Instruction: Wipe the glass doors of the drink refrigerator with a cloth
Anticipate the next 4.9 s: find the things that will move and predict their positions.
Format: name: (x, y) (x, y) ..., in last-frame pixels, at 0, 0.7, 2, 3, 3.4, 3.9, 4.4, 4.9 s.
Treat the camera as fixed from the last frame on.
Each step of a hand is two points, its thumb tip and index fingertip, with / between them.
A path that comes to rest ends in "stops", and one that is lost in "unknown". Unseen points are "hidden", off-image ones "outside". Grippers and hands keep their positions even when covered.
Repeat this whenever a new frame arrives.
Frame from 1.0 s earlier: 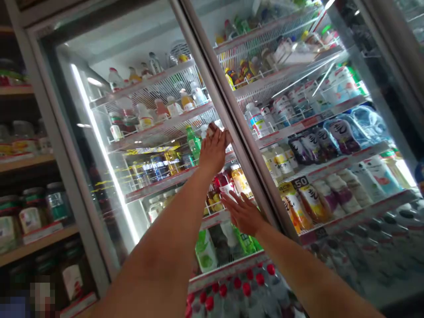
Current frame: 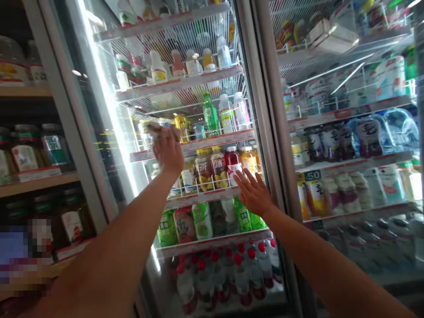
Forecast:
brownish cleaning cloth: (162, 132) hidden hidden (212, 199) (130, 222) (202, 215) (179, 220) (204, 200)
right hand: (241, 192)/(235, 176) (229, 167)/(223, 150) (219, 154)/(220, 135) (222, 157)/(220, 136) (223, 156)/(220, 137) (223, 156)/(221, 136) (225, 156)/(222, 137) (240, 176)/(231, 158)

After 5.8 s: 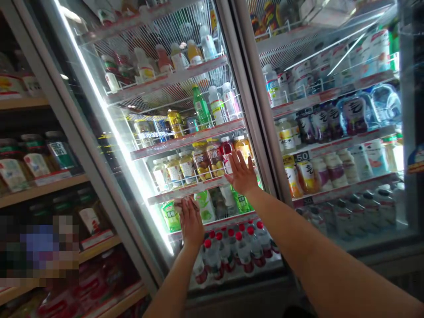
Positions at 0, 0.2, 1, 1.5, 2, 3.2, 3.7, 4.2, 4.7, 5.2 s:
brownish cleaning cloth: (185, 205) (201, 197) (202, 185) (166, 199) (210, 191) (168, 191) (153, 189) (210, 208) (182, 210) (156, 207)
left hand: (198, 210)/(190, 196) (211, 207)/(205, 191) (213, 194)/(210, 180) (189, 200)/(173, 193) (220, 203)/(216, 188) (189, 194)/(179, 183) (170, 193)/(161, 184) (219, 225)/(217, 208) (195, 218)/(187, 204) (177, 207)/(165, 199)

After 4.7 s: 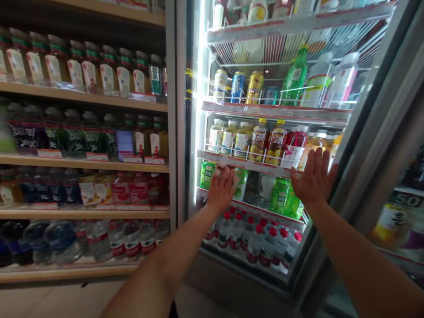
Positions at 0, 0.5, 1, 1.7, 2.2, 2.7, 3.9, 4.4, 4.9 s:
brownish cleaning cloth: (225, 174) (207, 159) (256, 171) (256, 181) (205, 166) (259, 146) (259, 130) (249, 134) (255, 134)
left hand: (233, 188)/(232, 172) (223, 169)/(216, 156) (258, 186)/(264, 171) (251, 196)/(262, 185) (216, 176)/(215, 163) (258, 160)/(265, 146) (263, 149)/(264, 129) (252, 153)/(252, 134) unknown
right hand: (290, 169)/(312, 150) (290, 169)/(312, 150) (291, 168)/(312, 150) (291, 169)/(312, 149) (290, 168)/(311, 149) (290, 167)/(312, 149) (292, 166)/(315, 147) (258, 163)/(253, 145) (237, 149)/(241, 131)

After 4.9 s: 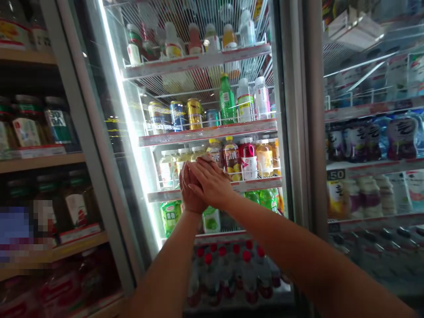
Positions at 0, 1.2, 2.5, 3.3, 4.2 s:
brownish cleaning cloth: (204, 163) (198, 123) (240, 110) (267, 109) (265, 115)
right hand: (190, 185)/(188, 164) (184, 140)/(178, 122) (223, 130)/(218, 111) (251, 126)/(246, 107) (251, 135)/(243, 120)

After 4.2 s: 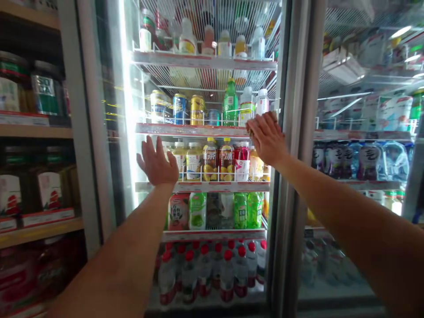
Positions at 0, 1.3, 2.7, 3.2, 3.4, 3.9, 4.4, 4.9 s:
brownish cleaning cloth: (266, 124) (247, 138) (201, 201) (231, 168) (216, 180) (217, 176) (231, 159) (249, 141)
right hand: (251, 140)/(245, 125) (232, 153)/(228, 136) (207, 215)/(190, 212) (222, 183)/(213, 170) (215, 197)/(200, 188) (215, 192)/(201, 180) (224, 176)/(215, 161) (234, 152)/(235, 133)

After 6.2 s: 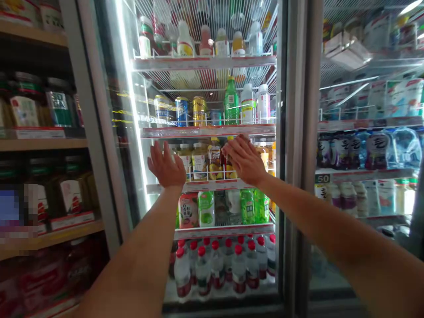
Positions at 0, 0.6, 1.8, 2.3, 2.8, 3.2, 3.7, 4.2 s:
brownish cleaning cloth: (240, 146) (189, 151) (199, 160) (218, 176) (228, 171) (232, 179) (210, 175) (196, 184)
right hand: (231, 161)/(222, 148) (189, 162)/(188, 141) (254, 150)/(256, 132) stops

